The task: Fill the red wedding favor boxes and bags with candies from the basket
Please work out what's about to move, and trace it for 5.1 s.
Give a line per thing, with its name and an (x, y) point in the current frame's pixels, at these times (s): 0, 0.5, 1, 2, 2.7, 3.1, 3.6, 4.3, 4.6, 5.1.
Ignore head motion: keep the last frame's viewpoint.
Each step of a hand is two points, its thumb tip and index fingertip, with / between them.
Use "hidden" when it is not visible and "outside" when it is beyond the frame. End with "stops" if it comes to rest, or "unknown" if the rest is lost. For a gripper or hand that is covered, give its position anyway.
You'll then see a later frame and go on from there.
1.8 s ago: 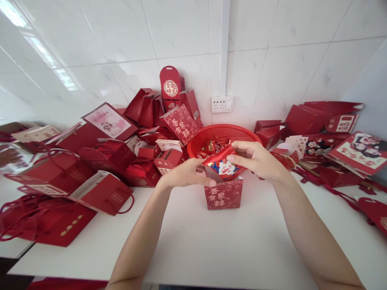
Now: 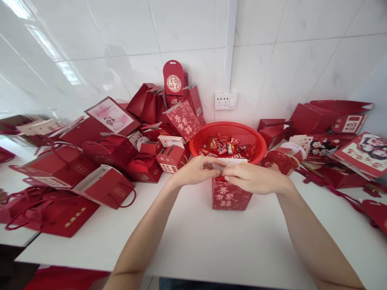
red floral favor bag: (232, 194) (231, 198) (233, 196) (230, 170) (228, 173) (229, 175) (228, 175) (230, 174) (224, 173) (227, 173)
left hand: (220, 174)/(230, 167) (219, 180)/(233, 173) (223, 179)/(236, 171) (216, 154)/(213, 133) (219, 156)/(211, 139) (220, 157)/(212, 145) (220, 158)/(215, 150) (216, 147)/(215, 139) (214, 148)/(213, 152) (216, 156)/(216, 160)
right hand: (225, 176)/(233, 188) (217, 199)/(231, 202) (223, 189)/(226, 191) (235, 147)/(234, 147) (234, 149)/(230, 147) (233, 150)/(233, 151) (234, 150)/(234, 153) (237, 142)/(236, 152) (235, 147)/(232, 153) (235, 147)/(233, 153)

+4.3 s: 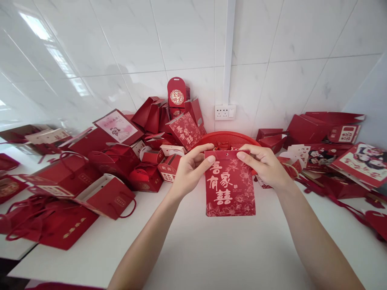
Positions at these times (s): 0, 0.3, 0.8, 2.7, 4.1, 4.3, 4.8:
red floral favor bag: (230, 184) (224, 182) (227, 183) (137, 106) stops
left hand: (216, 157)/(215, 149) (214, 158)/(213, 162) (216, 165)/(217, 170) (143, 100)/(138, 96) (225, 166)/(227, 170) (224, 167)/(225, 173) (223, 167)/(224, 174)

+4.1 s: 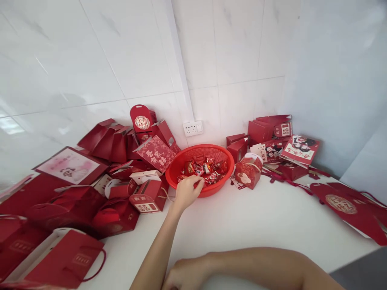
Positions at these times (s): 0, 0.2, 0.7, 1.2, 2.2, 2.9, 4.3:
favor bag with cartoon bride and groom: (267, 151) (267, 151) (267, 154) (267, 149) (213, 220) (202, 218) (200, 227)
left hand: (201, 180)/(205, 183) (200, 181)/(203, 186) (200, 181)/(202, 188) (200, 182)/(201, 188) (209, 196)/(203, 167) (192, 190)/(186, 199) (205, 193)/(205, 184)
right hand: outside outside (242, 142)/(243, 140) (247, 135)/(249, 133) (206, 187)/(208, 194) (203, 194)/(205, 192) (213, 183)/(208, 179)

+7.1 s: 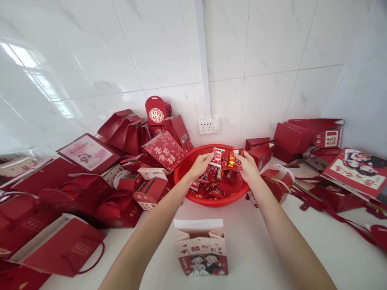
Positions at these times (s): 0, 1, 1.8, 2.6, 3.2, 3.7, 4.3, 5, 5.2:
red and white snack packet: (219, 157) (231, 157) (233, 156) (233, 157) (231, 157) (230, 159) stops
left hand: (216, 153)/(217, 164) (219, 181)/(225, 174) (211, 175)/(205, 175) (215, 199)/(226, 190) (208, 178)/(206, 178) (207, 193)/(212, 188) (206, 194)/(212, 183) (205, 179)/(213, 176) unknown

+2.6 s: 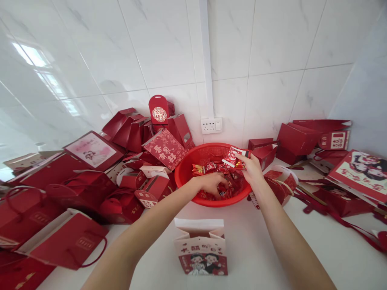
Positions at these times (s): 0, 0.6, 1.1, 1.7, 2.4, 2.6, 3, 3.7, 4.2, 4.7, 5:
red and gold snack packet: (239, 164) (238, 165) (237, 166) (237, 166) (237, 165) (237, 166) (237, 166) (236, 166) (249, 169) (242, 194) (252, 226)
red and white snack packet: (235, 157) (234, 157) (232, 159) (232, 159) (231, 160) (232, 160) (232, 160) (230, 159) (239, 159) (226, 220) (233, 245)
small red wrapped candies: hidden hidden hidden hidden hidden hidden (210, 177) (209, 160) (186, 170) (189, 195) (191, 213)
left hand: (216, 199)/(227, 190) (209, 178)/(207, 177) (208, 193)/(213, 188) (207, 193)/(213, 183) (206, 179)/(215, 175) unknown
right hand: (232, 153)/(238, 151) (231, 154)/(236, 152) (229, 156)/(234, 153) (229, 156)/(234, 153) (228, 156)/(232, 153) (228, 156)/(232, 153) (227, 157)/(232, 153) (227, 156)/(232, 152) (239, 150)/(237, 146) (224, 216)/(221, 196) (228, 244)/(220, 227)

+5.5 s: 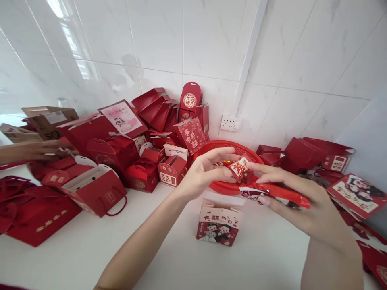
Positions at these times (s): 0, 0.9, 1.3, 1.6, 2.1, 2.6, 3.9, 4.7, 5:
red and gold snack packet: (283, 194) (289, 204) (286, 203) (284, 201) (288, 199) (297, 198) (291, 171) (281, 174) (283, 172)
red and white snack packet: (263, 196) (264, 205) (261, 204) (259, 203) (265, 199) (269, 198) (272, 185) (267, 179) (274, 186)
small red wrapped candies: (238, 168) (241, 170) (240, 170) (241, 170) (247, 172) (244, 170) (239, 170) (238, 169) (242, 173)
left hand: (234, 174)/(238, 154) (238, 172)/(229, 164) (239, 172)/(235, 161) (238, 172)/(236, 161) (235, 174)/(240, 179) (231, 170)/(235, 176) (237, 167)/(237, 165) (237, 166)/(233, 166) (226, 182)/(227, 181)
right hand: (261, 195)/(257, 188) (270, 204)/(259, 197) (269, 202)/(258, 195) (269, 201)/(260, 195) (269, 200)/(260, 191) (274, 199)/(267, 190) (269, 181)/(267, 170) (265, 172)/(260, 157) (272, 178)/(266, 168)

